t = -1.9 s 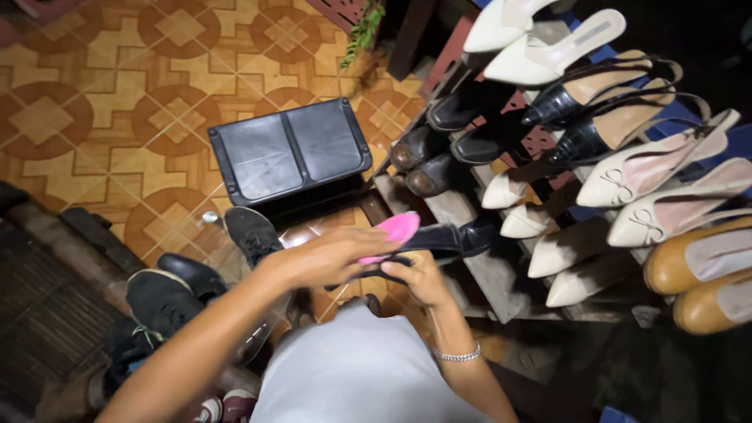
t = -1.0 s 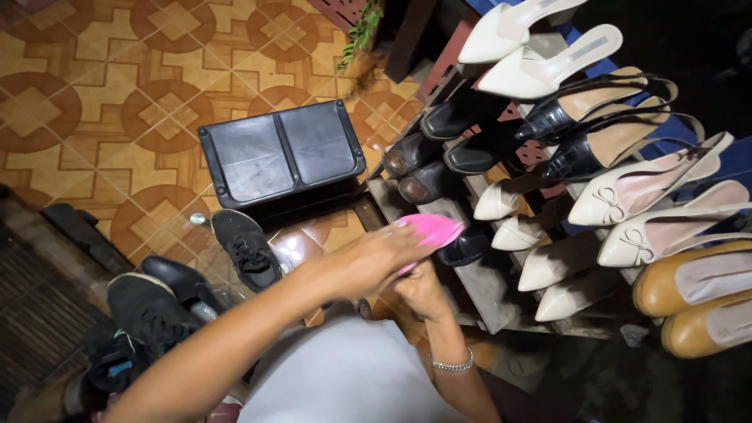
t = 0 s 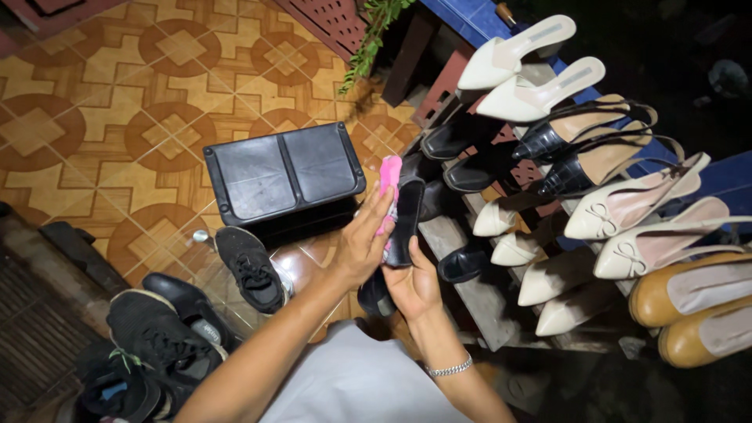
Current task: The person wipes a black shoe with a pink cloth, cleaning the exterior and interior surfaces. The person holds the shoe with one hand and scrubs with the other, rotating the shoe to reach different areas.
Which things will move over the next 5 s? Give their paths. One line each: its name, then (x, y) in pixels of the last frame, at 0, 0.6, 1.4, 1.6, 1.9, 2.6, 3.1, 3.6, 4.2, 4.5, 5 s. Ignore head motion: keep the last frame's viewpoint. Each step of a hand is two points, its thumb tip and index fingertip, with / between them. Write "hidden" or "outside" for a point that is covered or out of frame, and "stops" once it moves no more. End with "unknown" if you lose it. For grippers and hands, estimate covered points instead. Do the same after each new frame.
pink cloth: (389, 188) (403, 214) (358, 256) (348, 244) (358, 244) (390, 236) (399, 239) (367, 256) (348, 240) (333, 233) (381, 263)
glossy black loafer: (402, 233) (401, 238) (411, 210) (405, 191) (400, 195) (403, 203) (399, 213) (390, 244) (380, 244) (385, 262) (424, 245)
left hand: (388, 223)/(389, 188) (394, 222)/(405, 195) (366, 274)/(358, 241) (362, 261)/(362, 255) (364, 261)/(362, 239) (395, 245)/(386, 220) (392, 253)/(388, 226) (357, 275)/(358, 239) (336, 259)/(336, 226) (336, 240)/(339, 238) (377, 264)/(378, 263)
right hand: (415, 239)/(399, 223) (412, 238)/(399, 228) (425, 218)/(414, 209) (423, 224)/(398, 216) (376, 246)/(365, 239) (397, 248)/(379, 247) (398, 246)/(385, 237) (406, 241)/(394, 232) (405, 255)/(392, 244) (415, 267)/(400, 261) (402, 295)/(401, 275)

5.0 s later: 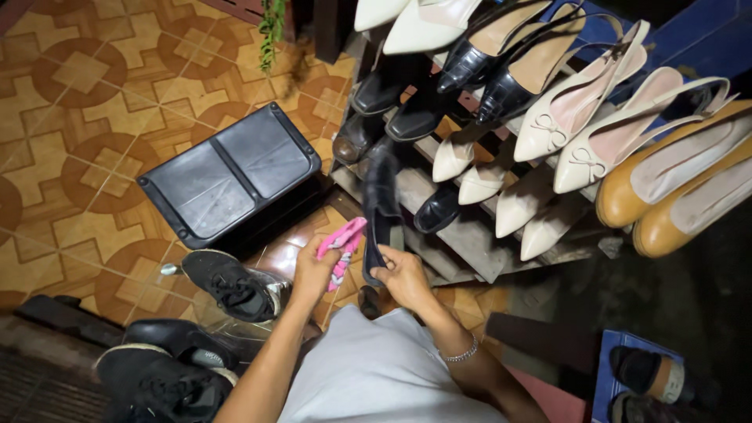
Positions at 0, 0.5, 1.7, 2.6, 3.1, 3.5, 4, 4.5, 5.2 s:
pink cloth: (343, 246) (291, 245) (394, 223) (397, 210) (391, 217) (370, 263) (327, 278) (276, 307) (222, 362)
glossy black loafer: (380, 214) (352, 241) (409, 187) stops
left hand: (340, 248)/(340, 246) (304, 214)/(305, 226) (396, 202)/(399, 207) (398, 191)/(398, 195) (394, 201)/(392, 202) (371, 262)/(365, 244) (319, 283)/(319, 276) (264, 308)/(266, 299) (215, 354)/(220, 343)
right hand: (373, 272)/(367, 251) (406, 277)/(386, 272) (434, 224)/(456, 212) (433, 215)/(452, 197) (434, 218)/(448, 204) (404, 254)/(408, 232) (330, 271)/(327, 267) (277, 280)/(278, 278) (256, 311)/(250, 295)

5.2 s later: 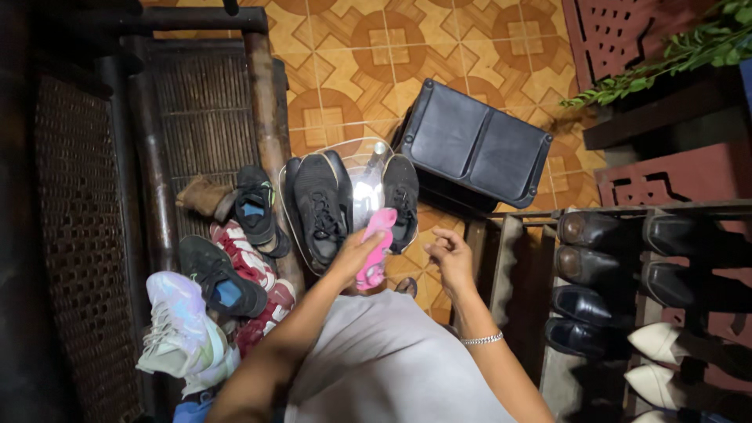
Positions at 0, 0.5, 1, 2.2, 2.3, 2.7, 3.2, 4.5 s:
pink cloth: (376, 247) (333, 246) (328, 251) (366, 245) (369, 239) (359, 235) (364, 244) (381, 250)
black lace-up sneaker: (321, 211) (321, 211) (321, 202) (362, 195) (373, 191) (366, 194) stops
black pointed dress shoe: (341, 186) (341, 186) (341, 186) (341, 186) (341, 186) (341, 186) (334, 189) (376, 180)
left hand: (381, 238)/(387, 235) (329, 230)/(334, 225) (321, 239)/(324, 242) (353, 228)/(351, 220) (361, 221)/(357, 213) (354, 217)/(346, 218) (350, 229)/(344, 223) (377, 238)/(375, 237)
right hand: (427, 248)/(434, 234) (415, 245)/(413, 239) (401, 243)/(398, 238) (390, 245)/(386, 242) (396, 245)/(392, 241) (396, 244)/(394, 241) (396, 248)/(392, 245) (408, 230)/(403, 221)

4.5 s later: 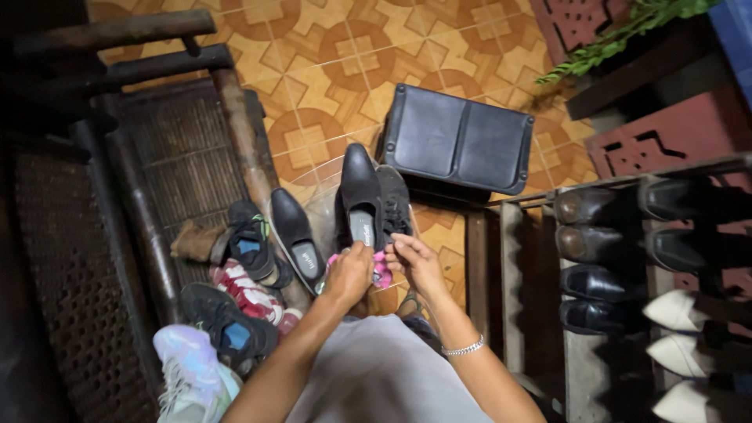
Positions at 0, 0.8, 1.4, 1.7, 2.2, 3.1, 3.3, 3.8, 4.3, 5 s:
pink cloth: (377, 270) (427, 295) (521, 288) (559, 241) (542, 222) (593, 222) (595, 226) (562, 227) (573, 210) (520, 269)
black pointed dress shoe: (361, 200) (471, 240) (517, 238) (529, 252) (532, 262) (533, 269) (529, 270) (566, 266) (572, 254) (522, 278)
left hand: (371, 259)/(369, 259) (463, 322)/(476, 312) (515, 298)/(509, 248) (543, 289)/(581, 275) (506, 239)/(511, 233) (549, 262)/(612, 243) (554, 253)/(610, 243) (573, 270)/(589, 253) (539, 237)/(569, 227) (495, 283)/(502, 282)
right hand: (400, 246)/(394, 237) (509, 242)/(479, 232) (552, 268)/(534, 252) (546, 273)/(533, 260) (529, 276)/(528, 292) (595, 292)/(550, 265) (591, 291)/(548, 263) (596, 290)/(579, 263) (609, 284)/(595, 257) (563, 288)/(537, 276)

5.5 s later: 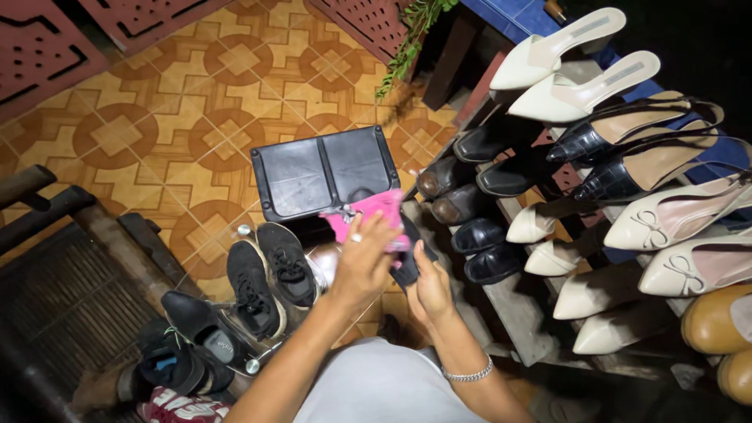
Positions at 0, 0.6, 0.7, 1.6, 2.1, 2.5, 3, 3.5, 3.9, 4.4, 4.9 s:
pink cloth: (371, 219) (347, 232) (347, 203) (371, 216) (364, 219) (402, 232) (418, 244) (393, 234) (424, 241) (404, 241) (327, 216)
black pointed dress shoe: (405, 247) (414, 222) (406, 224) (434, 255) (423, 261) (426, 273) (426, 281) (421, 277) (428, 272) (424, 274) (420, 255)
left hand: (383, 253)/(395, 232) (341, 244)/(349, 230) (351, 237)/(354, 206) (392, 241)/(405, 226) (348, 229)/(364, 222) (401, 269)/(405, 248) (396, 271)/(429, 245) (394, 260)/(406, 244) (411, 266)/(428, 252) (395, 260)/(408, 248) (328, 229)/(333, 218)
right hand: (422, 240)/(401, 233) (461, 228)/(422, 213) (452, 230)/(416, 214) (404, 274)/(401, 278) (405, 284)/(403, 268) (392, 295)/(393, 282) (389, 307)/(388, 299) (393, 299)/(393, 290) (401, 294)/(395, 281) (392, 285)/(397, 294) (421, 271)/(411, 268)

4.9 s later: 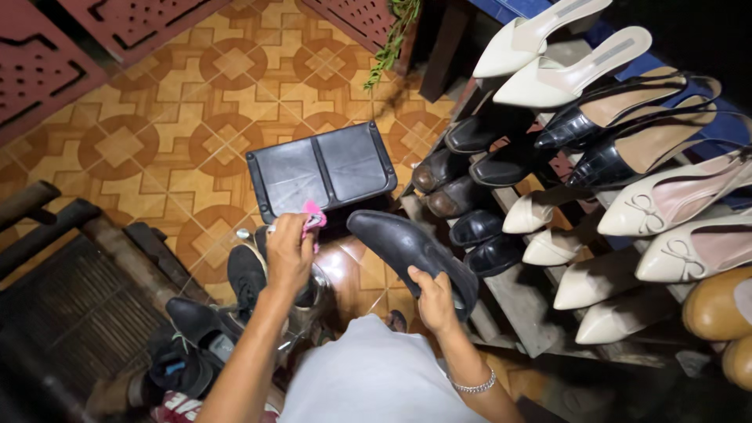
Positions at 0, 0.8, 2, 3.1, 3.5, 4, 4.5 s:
pink cloth: (313, 220) (359, 214) (406, 229) (399, 229) (341, 198) (391, 230) (370, 153)
black pointed dress shoe: (411, 253) (405, 243) (418, 252) (388, 226) (408, 236) (411, 256) (405, 244)
left hand: (314, 233)/(318, 221) (350, 234)/(360, 216) (415, 245)/(417, 237) (404, 256)/(415, 237) (336, 218)/(343, 201) (401, 255)/(412, 244) (365, 184)/(379, 160)
right hand: (413, 270)/(403, 266) (447, 247)/(413, 235) (445, 258)/(411, 233) (461, 240)/(400, 226) (467, 229)/(410, 220) (446, 233)/(417, 223) (453, 229)/(409, 220)

